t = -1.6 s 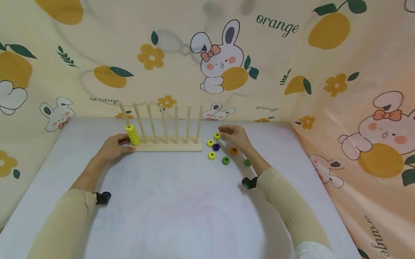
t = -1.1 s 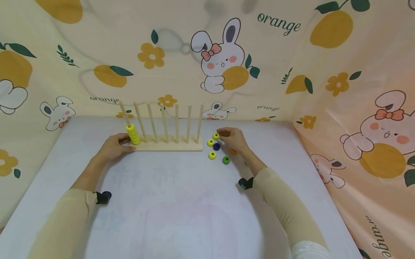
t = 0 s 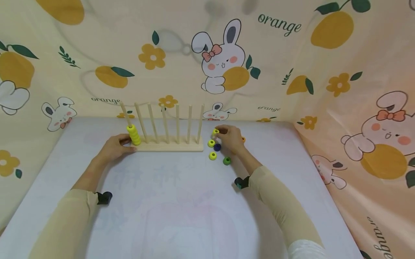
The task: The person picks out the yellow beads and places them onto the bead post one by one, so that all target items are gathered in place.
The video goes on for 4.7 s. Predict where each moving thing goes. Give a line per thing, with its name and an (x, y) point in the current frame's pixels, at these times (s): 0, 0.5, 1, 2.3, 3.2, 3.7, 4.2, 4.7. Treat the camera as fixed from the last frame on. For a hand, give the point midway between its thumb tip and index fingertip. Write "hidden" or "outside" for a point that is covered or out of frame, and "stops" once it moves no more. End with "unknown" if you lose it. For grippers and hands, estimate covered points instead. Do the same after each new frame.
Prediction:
yellow bead: (216, 132) (218, 125) (218, 114) (197, 90) (161, 88) (144, 91) (130, 94) (121, 97)
right hand: (219, 132) (221, 124) (221, 114) (200, 91) (164, 90) (147, 93) (133, 95) (125, 98)

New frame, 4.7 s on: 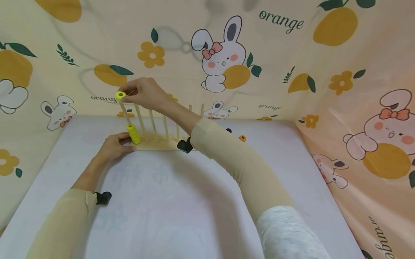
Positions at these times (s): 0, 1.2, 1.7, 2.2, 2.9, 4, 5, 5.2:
yellow bead: (121, 96) (129, 123) stops
right hand: (124, 97) (126, 98) (143, 92) (166, 98) (198, 100) (217, 117) (218, 135) (217, 137)

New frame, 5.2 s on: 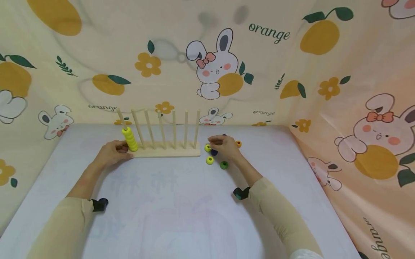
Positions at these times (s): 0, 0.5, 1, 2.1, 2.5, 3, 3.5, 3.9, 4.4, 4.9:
yellow bead: (208, 148) (208, 148) (207, 147) (208, 121) (208, 110) (203, 101) (187, 96) (172, 95) (152, 96) (131, 99)
right hand: (213, 143) (210, 148) (209, 146) (210, 122) (210, 111) (204, 102) (188, 97) (174, 96) (153, 98) (134, 101)

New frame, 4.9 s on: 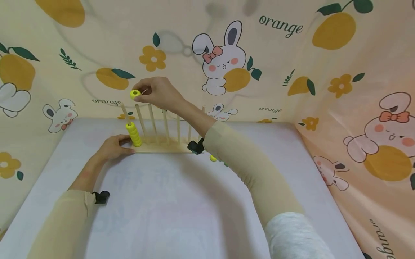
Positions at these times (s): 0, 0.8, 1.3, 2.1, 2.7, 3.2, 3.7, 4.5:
yellow bead: (135, 94) (120, 101) (122, 105) (129, 122) stops
right hand: (138, 96) (124, 101) (126, 106) (137, 97) (160, 101) (177, 106) (195, 116) (209, 137)

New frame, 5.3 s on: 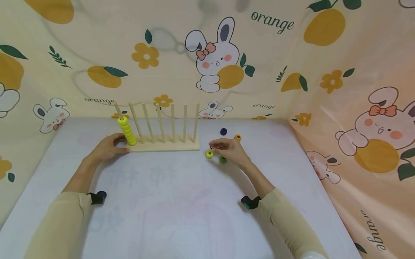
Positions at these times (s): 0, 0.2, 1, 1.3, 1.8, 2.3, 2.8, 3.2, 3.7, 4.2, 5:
yellow bead: (209, 154) (209, 154) (209, 155) (209, 155) (210, 153) (210, 146) (209, 135) (207, 122) (207, 110) (202, 98) (174, 95)
right hand: (215, 147) (215, 149) (213, 155) (213, 155) (213, 153) (214, 146) (212, 136) (211, 123) (210, 110) (206, 99) (179, 97)

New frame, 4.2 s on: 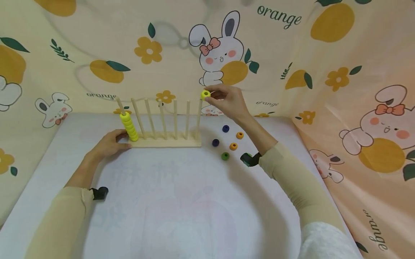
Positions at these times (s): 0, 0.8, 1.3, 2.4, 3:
yellow bead: (206, 94) (177, 91) (157, 91) (121, 91) (116, 95)
right hand: (209, 95) (181, 93) (160, 92) (126, 92) (120, 95)

